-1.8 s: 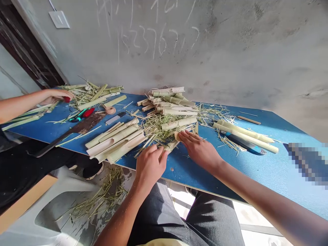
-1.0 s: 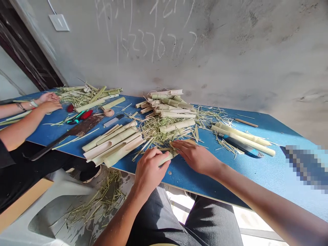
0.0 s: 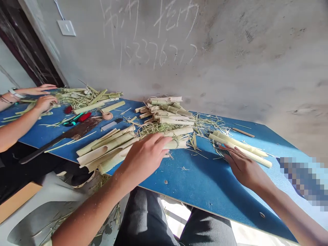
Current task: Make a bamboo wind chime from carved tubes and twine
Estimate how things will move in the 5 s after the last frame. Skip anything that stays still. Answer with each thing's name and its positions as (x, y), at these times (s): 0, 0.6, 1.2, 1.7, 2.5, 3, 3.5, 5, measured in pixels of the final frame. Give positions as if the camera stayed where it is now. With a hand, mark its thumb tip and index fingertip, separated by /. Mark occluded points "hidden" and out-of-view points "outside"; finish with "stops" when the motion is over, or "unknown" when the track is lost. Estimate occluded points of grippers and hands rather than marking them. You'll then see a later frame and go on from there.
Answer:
carved green bamboo tube: (170, 144) (177, 131) (178, 164) (173, 163) (172, 161) (174, 160) (176, 158) (172, 160)
dark sandpaper piece: (224, 152) (232, 152) (229, 153) (183, 157) (177, 149) (177, 150) (183, 147) (179, 151)
left hand: (164, 149)/(171, 143) (169, 134)/(177, 134) (169, 167)/(172, 159) (171, 167)/(171, 161) (170, 164)/(168, 163) stops
right hand: (225, 156)/(216, 147) (233, 156)/(225, 148) (230, 159)/(220, 150) (188, 167)/(178, 159) (180, 155)/(173, 148) (181, 157)/(173, 148) (183, 156)/(175, 148) (182, 158)/(173, 150)

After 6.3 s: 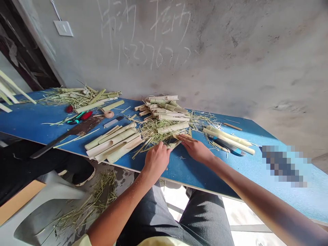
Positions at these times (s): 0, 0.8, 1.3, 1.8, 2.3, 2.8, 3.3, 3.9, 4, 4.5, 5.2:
carved green bamboo tube: (172, 146) (170, 148) (171, 148) (169, 148) (170, 149) (172, 150) (173, 152) (173, 153) (171, 154) (171, 154) (173, 152)
dark sandpaper piece: (180, 137) (179, 138) (181, 137) (180, 139) (178, 142) (185, 137) (185, 143) (187, 144) (178, 149) (181, 146) (185, 142)
left hand: (168, 150)/(165, 152) (169, 152)/(165, 153) (169, 152)/(165, 153) (169, 151)/(164, 154) (169, 152)/(165, 154) (170, 154)/(168, 153) (171, 156)/(169, 154) stops
right hand: (179, 146)/(172, 139) (175, 144)/(169, 139) (176, 145)/(170, 140) (176, 146)/(170, 140) (177, 147)/(171, 142) (182, 141)/(178, 137) (181, 146)/(176, 146) (181, 149)/(176, 146) (181, 150)/(175, 146) (180, 149)/(175, 145) (187, 149)/(178, 144)

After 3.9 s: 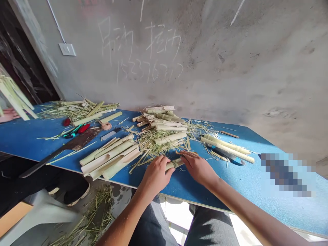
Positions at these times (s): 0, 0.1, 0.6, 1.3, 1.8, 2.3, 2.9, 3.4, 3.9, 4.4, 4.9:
carved green bamboo tube: (172, 165) (170, 166) (170, 166) (172, 164) (172, 167) (172, 168) (175, 165) (181, 161) (193, 159) (216, 162) (211, 172)
dark sandpaper piece: (186, 154) (177, 160) (180, 156) (184, 153) (184, 159) (187, 159) (191, 150) (188, 151) (190, 157) (192, 167) (192, 167)
left hand: (171, 168)/(170, 167) (172, 169)/(170, 168) (172, 169)/(169, 168) (171, 168)/(169, 167) (171, 171)/(170, 169) (171, 171)/(170, 169) (173, 171)/(170, 168) (175, 168)/(173, 162) (187, 167)/(185, 155) (192, 179)/(189, 167) (188, 176)/(188, 169)
right hand: (180, 160)/(175, 156) (180, 161)/(174, 157) (179, 160)/(174, 156) (186, 160)/(177, 155) (185, 166)/(174, 160) (186, 167)/(175, 160) (190, 150)/(196, 158) (192, 146)/(185, 151) (199, 159)/(193, 165) (212, 158)/(213, 161) (205, 168)/(210, 173)

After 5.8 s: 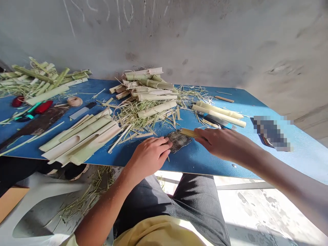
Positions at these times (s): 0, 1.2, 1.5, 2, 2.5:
carved green bamboo tube: (200, 137) (201, 138) (198, 139) (207, 136) (197, 144)
left hand: (169, 150)/(173, 146) (176, 156)/(177, 148) stops
right hand: (195, 141)/(192, 138) (205, 139)/(196, 143) (201, 134)/(199, 135) (200, 140)/(199, 132) (199, 145)/(195, 132)

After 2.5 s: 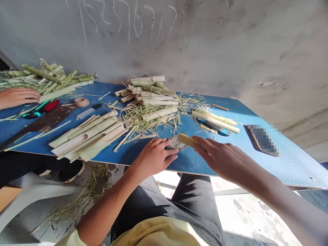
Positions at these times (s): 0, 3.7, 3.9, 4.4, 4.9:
carved green bamboo tube: (197, 145) (195, 119) (197, 120) (217, 118) (203, 125)
right hand: (199, 146)/(195, 134) (185, 137)/(186, 141) (181, 133)/(183, 137) (194, 134)/(200, 135) (190, 140)/(191, 144)

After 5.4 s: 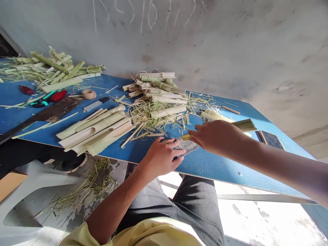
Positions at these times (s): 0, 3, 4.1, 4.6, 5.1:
carved green bamboo tube: (225, 130) (234, 135) (212, 116) (209, 105) (209, 105)
right hand: (195, 136)/(196, 136) (199, 139)/(206, 143) (204, 109)/(208, 114) (258, 113)/(253, 119) (299, 151)/(282, 153)

